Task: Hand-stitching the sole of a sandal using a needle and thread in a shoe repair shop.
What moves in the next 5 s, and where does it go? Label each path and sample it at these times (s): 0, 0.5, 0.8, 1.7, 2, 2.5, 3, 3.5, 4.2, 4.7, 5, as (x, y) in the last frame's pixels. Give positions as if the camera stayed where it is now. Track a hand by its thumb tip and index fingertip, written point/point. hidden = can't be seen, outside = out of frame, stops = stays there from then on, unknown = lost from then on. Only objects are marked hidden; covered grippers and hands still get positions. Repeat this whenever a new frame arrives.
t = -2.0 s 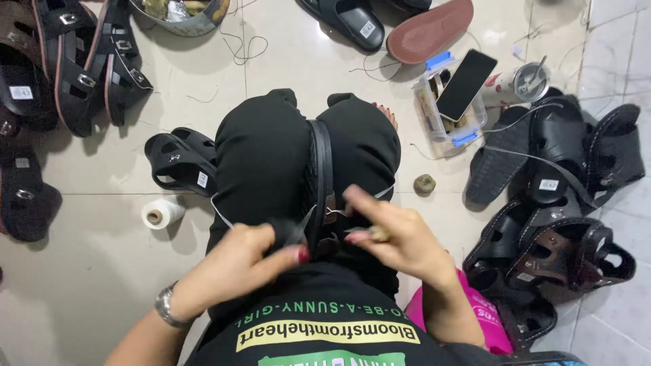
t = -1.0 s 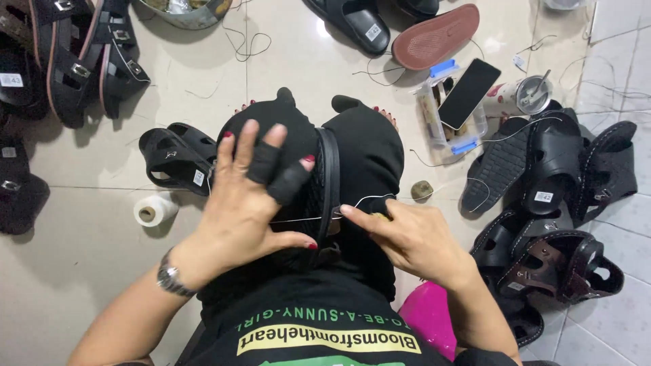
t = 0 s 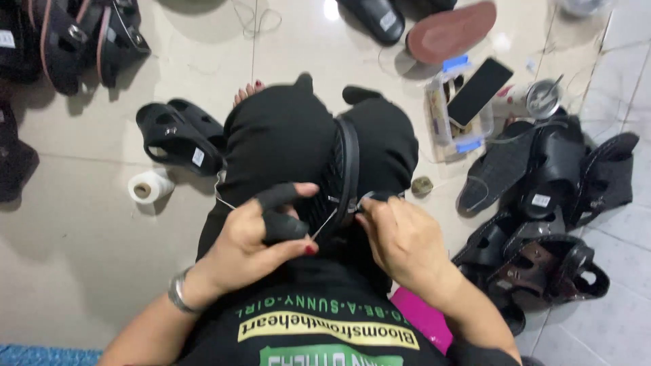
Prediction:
black sandal with brown strap: (345, 178) (343, 176) (342, 181) (346, 175) (346, 175) (342, 162) (348, 173) (348, 173) (330, 159) (337, 169) (342, 173)
wooden-handled stitching awl: (364, 206) (377, 219) (417, 260) (621, 248) outside (424, 209) (516, 232) (439, 170) (347, 177) (501, 206) (378, 210)
white stitching thread: (331, 217) (334, 210) (340, 212) (349, 202) (355, 192) (358, 193) (365, 199) (363, 193) (323, 195) (334, 201) (334, 201)
left hand: (305, 249)/(307, 244) (341, 230)/(320, 217) (314, 234)/(292, 182) (199, 160)/(172, 158) (235, 190)/(237, 174) (336, 208)/(349, 178) (336, 268)/(339, 257) (327, 231)/(294, 241) (333, 239)/(317, 214) (271, 212)/(254, 139) (328, 214)/(339, 156)
right hand: (363, 214)/(366, 202) (378, 227)/(361, 207) (398, 274)/(399, 224) (555, 195)/(545, 192) (613, 229)/outside (402, 202)/(427, 182) (486, 227)/(500, 195) (415, 156)/(415, 166) (321, 175)/(344, 139) (497, 216)/(503, 192) (375, 219)/(349, 197)

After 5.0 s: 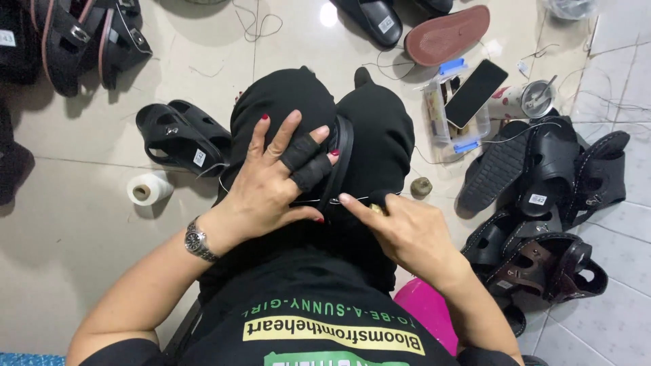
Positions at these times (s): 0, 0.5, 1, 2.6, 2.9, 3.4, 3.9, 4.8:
wooden-handled stitching awl: (374, 208) (362, 207) (360, 204) (586, 257) (510, 234) (403, 202) (386, 205) (352, 211)
white stitching thread: (332, 200) (332, 200) (322, 212) (326, 203) (332, 202) (346, 200) (331, 211) (327, 211)
left hand: (323, 214)/(334, 153) (327, 214)/(336, 159) (291, 236)/(305, 231) (149, 170)/(129, 150) (277, 213)/(283, 189) (327, 216)/(291, 220) (165, 169)/(147, 182) (311, 223)/(306, 201)
right hand: (371, 218)/(345, 195) (365, 215)/(340, 191) (358, 211)/(362, 198) (595, 240)/(598, 220) (521, 216)/(518, 191) (392, 195)/(388, 200) (400, 216)/(386, 193) (354, 217)/(355, 201)

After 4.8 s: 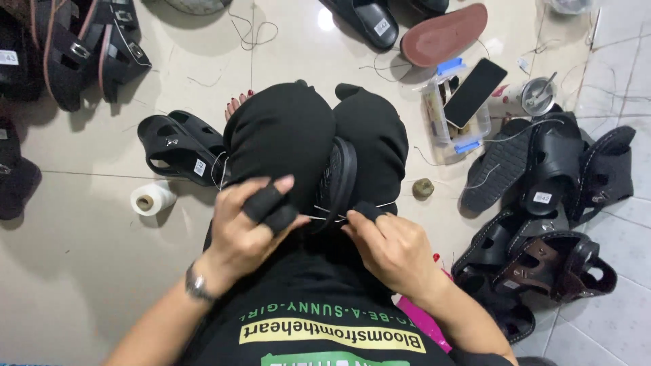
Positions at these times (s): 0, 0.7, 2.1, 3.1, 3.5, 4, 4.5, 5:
wooden-handled stitching awl: (348, 217) (414, 273) hidden hidden (381, 221) (357, 216) (355, 214) (404, 236)
white stitching thread: (323, 218) (336, 218) (330, 221) (340, 220) (338, 217) (329, 217) (328, 208) (338, 212)
left hand: (308, 229)/(302, 208) (324, 227)/(306, 202) (200, 187)/(167, 168) (171, 157)/(144, 165) (326, 229)/(338, 168) (313, 214)/(297, 211) (333, 230)/(313, 220) (304, 233)/(284, 182)
right hand: (351, 222)/(351, 207) (417, 275)/(386, 233) (563, 215)/(577, 216) (393, 233)/(378, 205) (376, 234)/(352, 207) (359, 226)/(362, 212) (359, 222)/(347, 207) (373, 244)/(390, 204)

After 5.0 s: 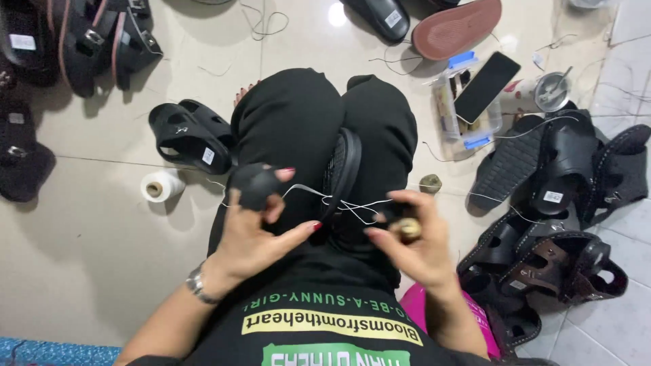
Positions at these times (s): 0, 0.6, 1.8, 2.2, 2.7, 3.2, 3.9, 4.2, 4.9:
wooden-handled stitching awl: (407, 229) (548, 229) hidden (383, 207) (356, 206) (361, 196) (376, 204) (369, 202) (397, 214)
white stitching thread: (341, 203) (339, 207) (335, 212) (337, 205) (326, 205) (335, 197) (334, 202) (327, 190) (345, 202)
left hand: (306, 224)/(286, 172) (146, 154)/(123, 150) (59, 170)/(64, 159) (293, 208)/(293, 131) (320, 211)/(301, 189) (339, 224)/(317, 213) (335, 221)/(324, 204) (321, 203)/(322, 195) (325, 233)/(310, 177)
right hand: (375, 237)/(393, 196) (520, 191)/(521, 195) (407, 210)/(399, 178) (379, 217)/(355, 193) (356, 216)/(355, 198) (370, 206)/(361, 193) (373, 205)/(353, 194) (370, 204)/(352, 195) (375, 220)/(376, 203)

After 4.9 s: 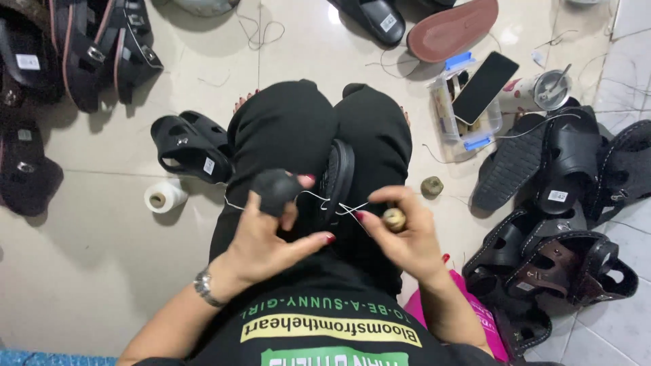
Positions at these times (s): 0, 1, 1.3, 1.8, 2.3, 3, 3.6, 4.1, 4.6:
wooden-handled stitching awl: (393, 218) (386, 224) (439, 181) (413, 193) (387, 205) (358, 195) (426, 221) (419, 205) (516, 184)
white stitching thread: (341, 206) (341, 203) (351, 204) (341, 203) (341, 202) (329, 190) (344, 197) (345, 193) (351, 192)
left hand: (322, 238)/(306, 183) (316, 249)/(298, 239) (333, 215)/(303, 203) (179, 149)/(144, 170) (330, 225)/(342, 157) (319, 208)/(325, 198) (314, 221)/(292, 168) (275, 189)/(268, 174) (312, 215)/(307, 191)
right hand: (371, 224)/(372, 207) (376, 228)/(373, 221) (435, 176)/(426, 182) (408, 209)/(390, 178) (383, 221)/(355, 188) (361, 202)/(360, 192) (395, 241)/(400, 203) (410, 180)/(408, 176) (499, 183)/(511, 177)

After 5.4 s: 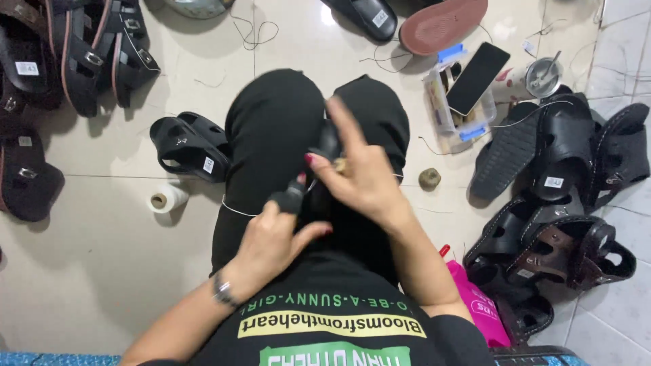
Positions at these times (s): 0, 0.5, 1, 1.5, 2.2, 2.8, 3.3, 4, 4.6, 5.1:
wooden-handled stitching awl: (339, 165) (425, 177) (375, 190) (343, 198) (371, 205) (376, 205) (381, 211) (393, 208) (455, 135) (375, 182)
white stitching thread: (310, 188) (324, 189) (324, 189) (324, 189) (323, 193) (326, 193) (326, 194) (330, 195) (334, 174) (323, 181)
left hand: (322, 234)/(290, 235) (243, 197)/(235, 204) (312, 210)/(316, 131) (316, 212)/(314, 149) (335, 204)/(312, 179) (335, 205)/(323, 155) (278, 189)/(265, 167) (306, 231)/(321, 202) (39, 186)/(33, 177) (120, 150)/(61, 154)
right hand: (316, 163)/(342, 100) (394, 188)/(405, 142) (368, 199)/(344, 175) (350, 212)/(329, 186) (372, 211)/(349, 192) (353, 225)/(352, 220) (399, 191)/(400, 187) (370, 220)/(369, 215) (444, 150)/(447, 126) (371, 189)/(347, 168)

